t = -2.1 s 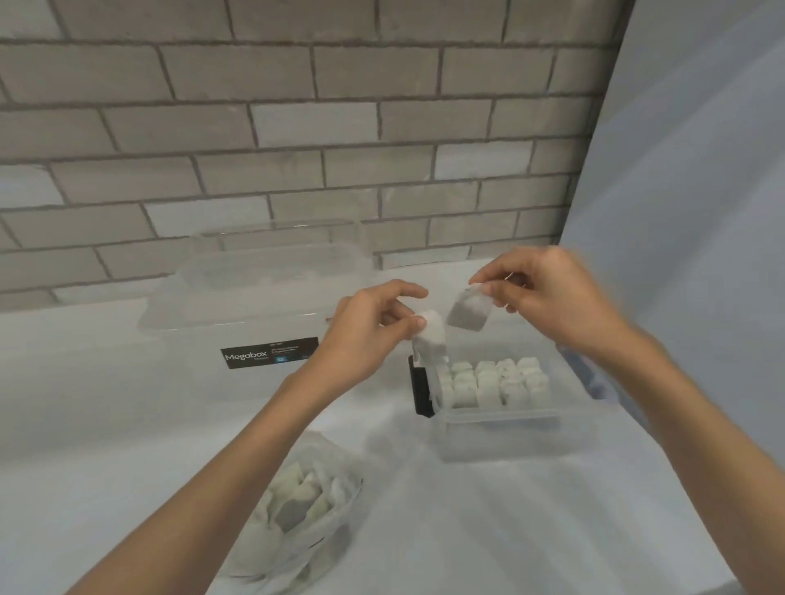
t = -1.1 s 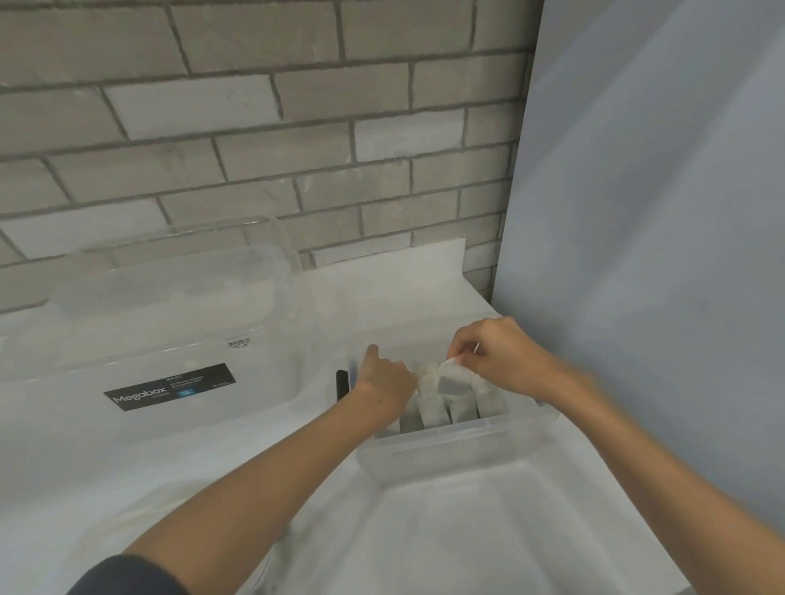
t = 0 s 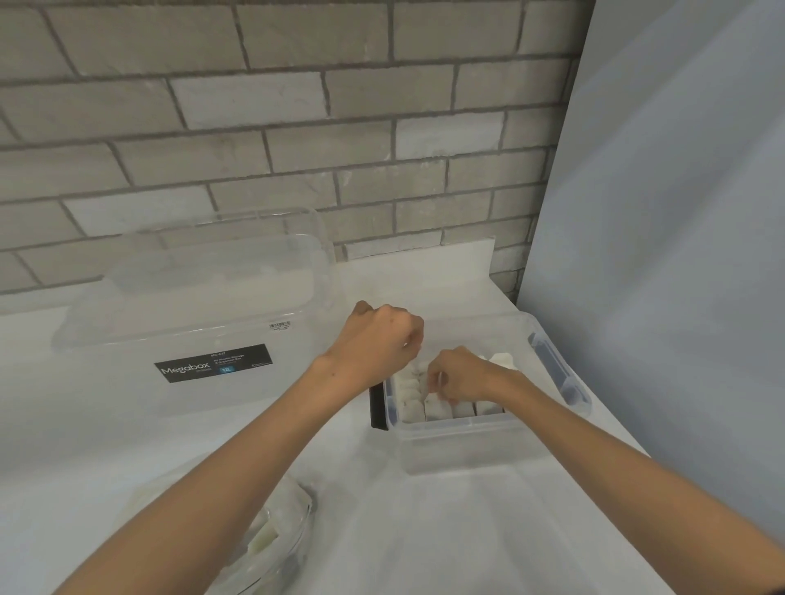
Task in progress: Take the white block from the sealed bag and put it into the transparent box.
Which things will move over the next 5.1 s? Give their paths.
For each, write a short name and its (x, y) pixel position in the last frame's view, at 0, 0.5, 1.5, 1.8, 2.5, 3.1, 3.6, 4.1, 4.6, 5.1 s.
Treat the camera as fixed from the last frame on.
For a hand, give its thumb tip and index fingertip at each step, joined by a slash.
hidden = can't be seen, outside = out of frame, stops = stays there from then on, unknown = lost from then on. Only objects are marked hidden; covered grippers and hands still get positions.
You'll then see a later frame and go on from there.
small white sachet block: hidden hidden (224, 534) (211, 492) (166, 501) (163, 493) (222, 440) (347, 382) (442, 399) hidden
small white sachet block: hidden hidden hidden hidden hidden (217, 474) (245, 394) (369, 346) (482, 360) (488, 374)
left hand: (411, 330)/(414, 337) (344, 371)/(350, 371) (194, 518)/(204, 516) (189, 479)/(190, 481) (153, 477)/(165, 483) (141, 473)/(147, 463) (231, 410)/(226, 408) (352, 355)/(351, 357) (432, 369)/(443, 376) (412, 390)/(417, 395)
right hand: (449, 385)/(435, 390) (377, 337)/(365, 345) (254, 504)/(248, 510) (231, 490)/(232, 490) (245, 512)/(239, 515) (242, 460)/(238, 465) (261, 415)/(255, 408) (375, 319)/(370, 317) (494, 341)/(486, 345) (501, 354)/(491, 358)

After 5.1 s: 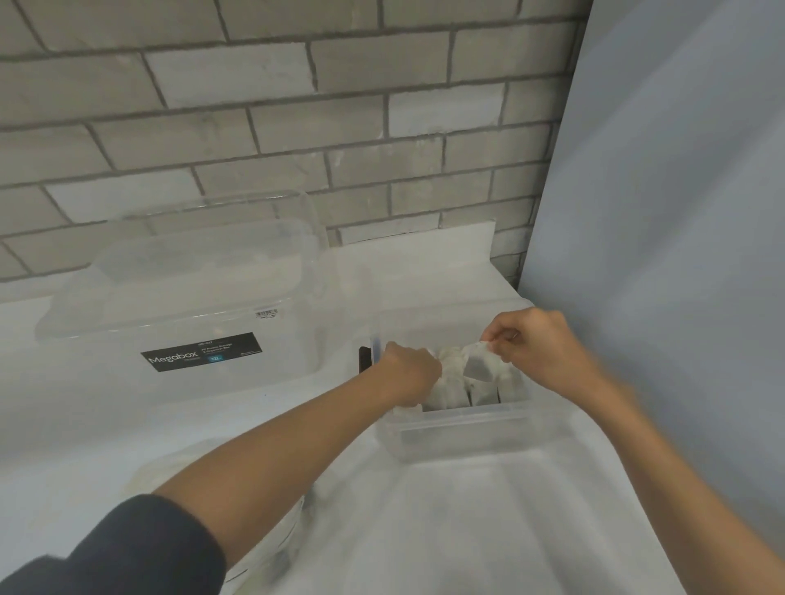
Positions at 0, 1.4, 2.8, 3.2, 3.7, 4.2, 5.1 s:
small white sachet block: hidden hidden (151, 456) (142, 475) (147, 459) (269, 399) (396, 346)
small white sachet block: hidden hidden hidden hidden (213, 427) (290, 355) (464, 397)
left hand: (404, 378)/(410, 384) (308, 335)/(321, 333) (151, 435)/(147, 444) (144, 450)/(142, 456) (130, 442)/(136, 435) (276, 372)/(272, 374) (395, 334)/(400, 327)
right hand: (495, 342)/(484, 347) (366, 309)/(352, 316) (248, 459)/(228, 468) (232, 508)/(229, 515) (231, 438)/(231, 429) (292, 383)/(295, 374) (468, 383)/(460, 389)

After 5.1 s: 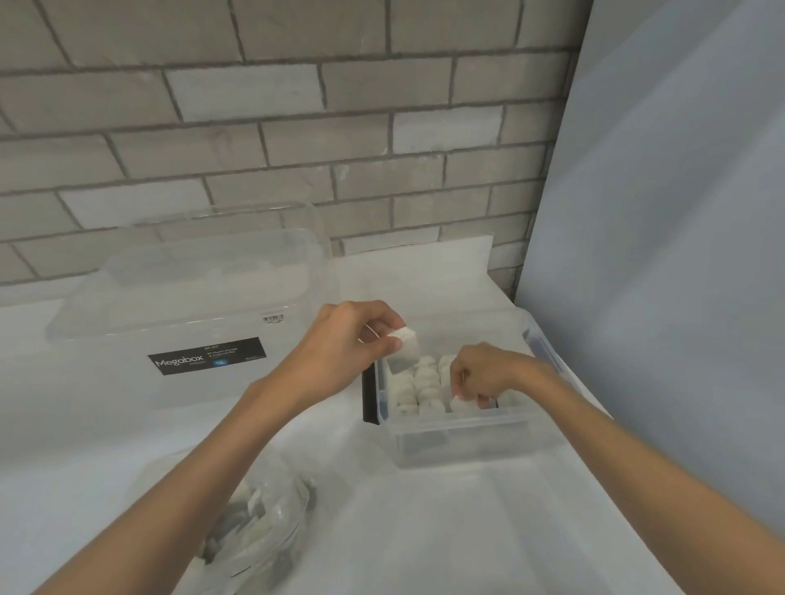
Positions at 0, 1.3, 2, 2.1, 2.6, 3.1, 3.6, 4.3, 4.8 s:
small white sachet block: (401, 350) (487, 401) hidden hidden hidden hidden hidden hidden hidden
small white sachet block: hidden hidden hidden hidden hidden hidden (219, 488) (211, 424) (166, 445)
left hand: (401, 338)/(405, 331) (482, 390)/(487, 388) (456, 327)/(457, 308) (413, 324)/(414, 310) (228, 464)/(232, 465) (189, 499)/(204, 481) (202, 498)/(197, 489) (195, 429)/(192, 420) (169, 425)/(176, 421)
right hand: (468, 389)/(460, 396) (559, 339)/(539, 337) (508, 335)/(490, 338) (470, 339)/(455, 342) (240, 452)/(227, 466) (252, 477)/(237, 489) (251, 468)/(240, 477) (215, 437)/(208, 429) (232, 471)/(217, 478)

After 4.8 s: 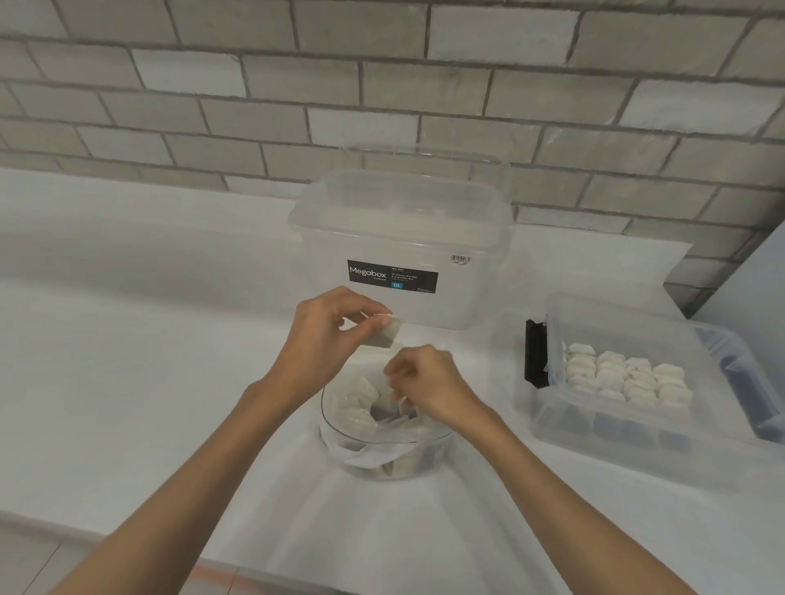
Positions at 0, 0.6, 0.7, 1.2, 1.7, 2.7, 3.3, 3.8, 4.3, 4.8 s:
small white sachet block: (380, 331) (369, 348) (377, 347) (444, 331) (526, 324) (607, 336) (694, 406) hidden hidden hidden
small white sachet block: hidden (406, 357) (424, 338) (457, 309) (559, 308) hidden hidden hidden hidden hidden
left hand: (385, 317)/(392, 315) (353, 325)/(357, 318) (360, 326)/(371, 327) (455, 317)/(454, 317) (541, 309)/(535, 306) (613, 320)/(614, 326) (696, 392)/(694, 392) (680, 418)/(678, 420) (692, 354)/(696, 354) (442, 328)/(451, 327)
right hand: (401, 375)/(387, 376) (429, 358)/(422, 355) (442, 346)/(439, 342) (452, 349)/(451, 341) (554, 283)/(549, 283) (699, 392)/(674, 388) outside outside (776, 375)/(768, 381) (532, 335)/(522, 344)

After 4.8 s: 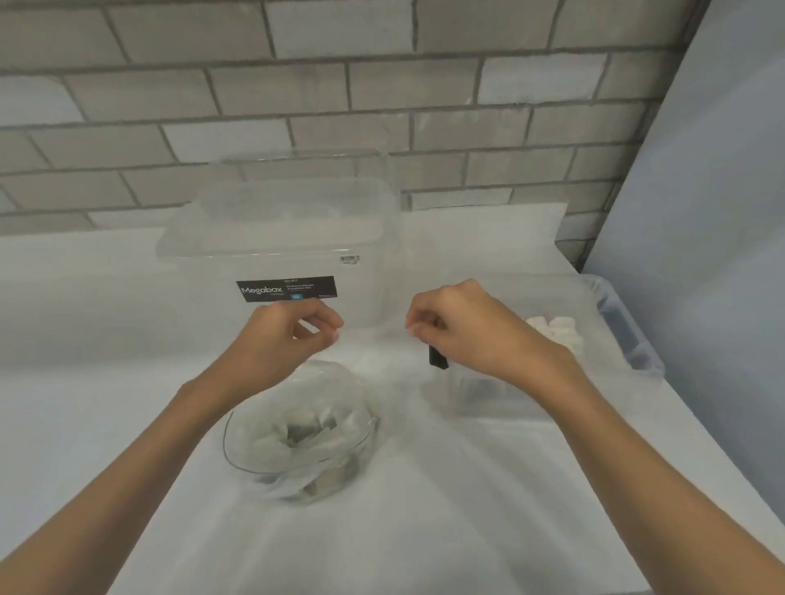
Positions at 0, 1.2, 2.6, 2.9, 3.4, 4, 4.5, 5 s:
small white sachet block: hidden (291, 390) (251, 384) (279, 359) (450, 285) (519, 333) hidden hidden
small white sachet block: hidden hidden (297, 397) (329, 342) (524, 294) hidden hidden hidden
left hand: (336, 334)/(343, 330) (264, 388)/(272, 389) (236, 360)/(236, 356) (272, 338)/(277, 340) (450, 257)/(456, 260) (520, 309)/(525, 312) (526, 359)/(523, 365) (511, 343)/(514, 348)
right hand: (419, 322)/(413, 333) (323, 385)/(313, 389) (309, 377)/(303, 377) (335, 316)/(330, 323) (537, 272)/(527, 274) (573, 357)/(550, 361) (590, 320)/(577, 326) (591, 325)/(579, 332)

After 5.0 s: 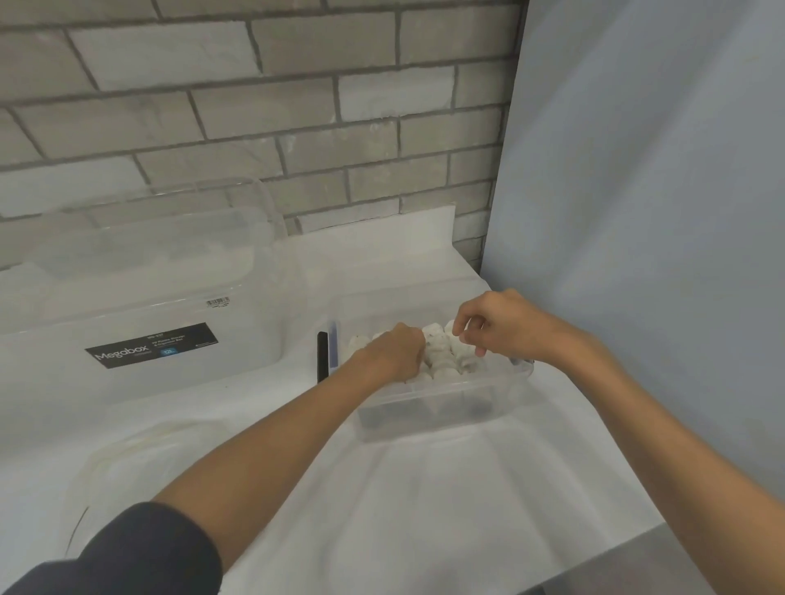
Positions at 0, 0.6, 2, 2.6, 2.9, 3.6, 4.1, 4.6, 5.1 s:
small white sachet block: hidden hidden hidden (157, 442) (179, 423) (282, 293) hidden hidden hidden
small white sachet block: hidden hidden hidden hidden hidden (273, 364) (274, 352) (295, 354) (371, 341)
bunch of white sachet blocks: hidden hidden (162, 455) (106, 445) (126, 439) (247, 396) (251, 382) (269, 383) (268, 377)
left hand: (405, 357)/(411, 360) (287, 359)/(289, 357) (83, 452)/(99, 437) (132, 450)/(152, 433) (162, 448)/(169, 437) (272, 393)/(286, 372) (274, 378)/(285, 357) (293, 381)/(302, 362) (292, 382)/(302, 367)
right hand: (466, 329)/(458, 337) (347, 344)/(337, 355) (195, 449)/(186, 455) (149, 465)/(169, 452) (162, 442)/(165, 430) (291, 283)/(289, 285) (418, 365)/(402, 380) (338, 317)/(339, 328) (385, 332)/(380, 333)

